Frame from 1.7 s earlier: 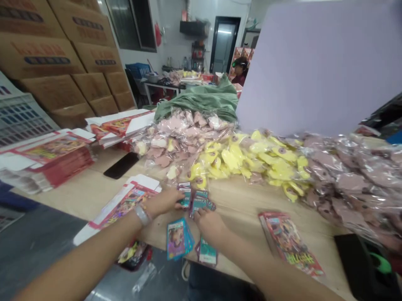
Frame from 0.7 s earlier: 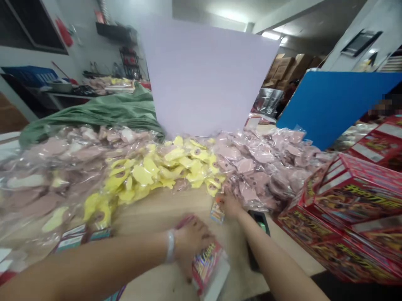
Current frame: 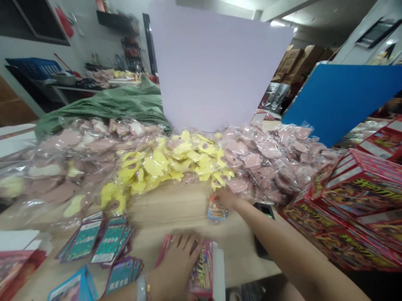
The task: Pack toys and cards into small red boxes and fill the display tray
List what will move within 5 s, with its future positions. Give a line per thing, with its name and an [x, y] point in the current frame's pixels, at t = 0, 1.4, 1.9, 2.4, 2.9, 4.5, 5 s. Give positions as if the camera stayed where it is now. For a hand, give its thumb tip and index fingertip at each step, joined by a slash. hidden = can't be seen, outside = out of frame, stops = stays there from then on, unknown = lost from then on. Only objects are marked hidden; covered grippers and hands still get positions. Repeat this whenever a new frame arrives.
small red box: [193, 266] outside outside outside outside [252, 267] [333, 240]
small red box: [16, 263] [16, 263] [16, 263] [16, 263] [16, 263] [16, 263] [10, 286]
left hand: outside/[204, 243] outside/[222, 268] outside/[217, 274] outside/[219, 286] outside/[225, 281] [241, 293]/[245, 273] [6, 276]/outside
right hand: [212, 196]/[212, 194] [290, 292]/[276, 268] outside outside outside [245, 269]/[241, 288] unknown

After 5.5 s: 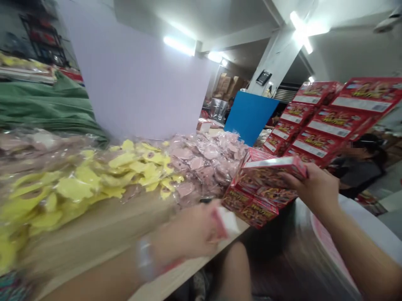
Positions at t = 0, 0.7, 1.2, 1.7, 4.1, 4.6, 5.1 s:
small red box: [271, 173] [255, 167] [256, 178] [256, 178] hidden hidden hidden
small red box: outside [251, 204] [191, 234] outside hidden hidden hidden
right hand: [277, 173]/[289, 174] [252, 164]/[259, 159] [209, 243]/[218, 202] [197, 285]/[181, 276] unknown

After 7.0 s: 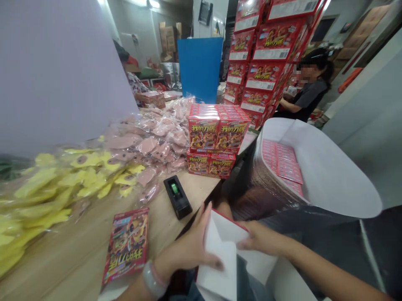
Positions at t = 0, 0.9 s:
red and white display tray: [232, 259] [241, 283]
left hand: [220, 269]/[208, 205] [196, 277]/[195, 229]
right hand: [240, 250]/[229, 233] outside/[290, 259]

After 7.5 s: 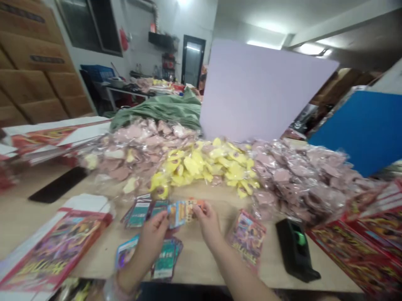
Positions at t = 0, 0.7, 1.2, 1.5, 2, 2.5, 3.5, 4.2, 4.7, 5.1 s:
small red box: [247, 239] [228, 231] [230, 234] [215, 249] [206, 226] [221, 223] [237, 246] outside outside outside
blue and orange cards: [183, 212] [274, 197] [250, 201] [236, 203] [236, 199] [276, 228] [273, 244] hidden hidden hidden
bagged yellow toy: hidden hidden hidden [242, 209] [236, 194] [259, 226] [280, 254] hidden hidden hidden
left hand: [171, 215]/[177, 212] [235, 243]/[245, 234] [236, 250]/[242, 224] [230, 279]/[228, 234] [222, 226]/[220, 197] [231, 242]/[239, 203] [261, 269]/[255, 224] unknown
right hand: [195, 206]/[193, 210] [278, 197]/[271, 198] [235, 183]/[233, 187] [240, 195]/[240, 201] [238, 200]/[238, 201] [280, 226]/[276, 229] [276, 239]/[261, 232] outside/[321, 294] outside/[281, 300] outside

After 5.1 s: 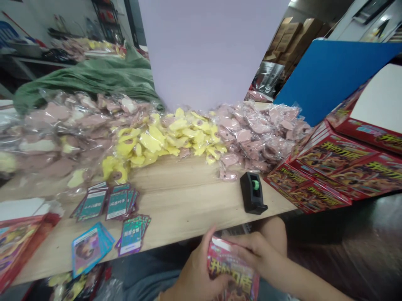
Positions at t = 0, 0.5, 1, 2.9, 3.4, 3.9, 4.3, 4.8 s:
small red box: [232, 272] [236, 281] [224, 263] [214, 187] [306, 150] outside [390, 93] outside
small red box: [20, 241] [20, 241] [20, 241] hidden hidden [358, 164] [340, 153] [301, 178]
left hand: [223, 282]/[214, 228] [230, 292]/[212, 229] [230, 235]/[229, 237] unknown
right hand: [229, 251]/[217, 253] [230, 258]/[221, 266] [258, 222]/[252, 225] [223, 177]/[231, 174] unknown

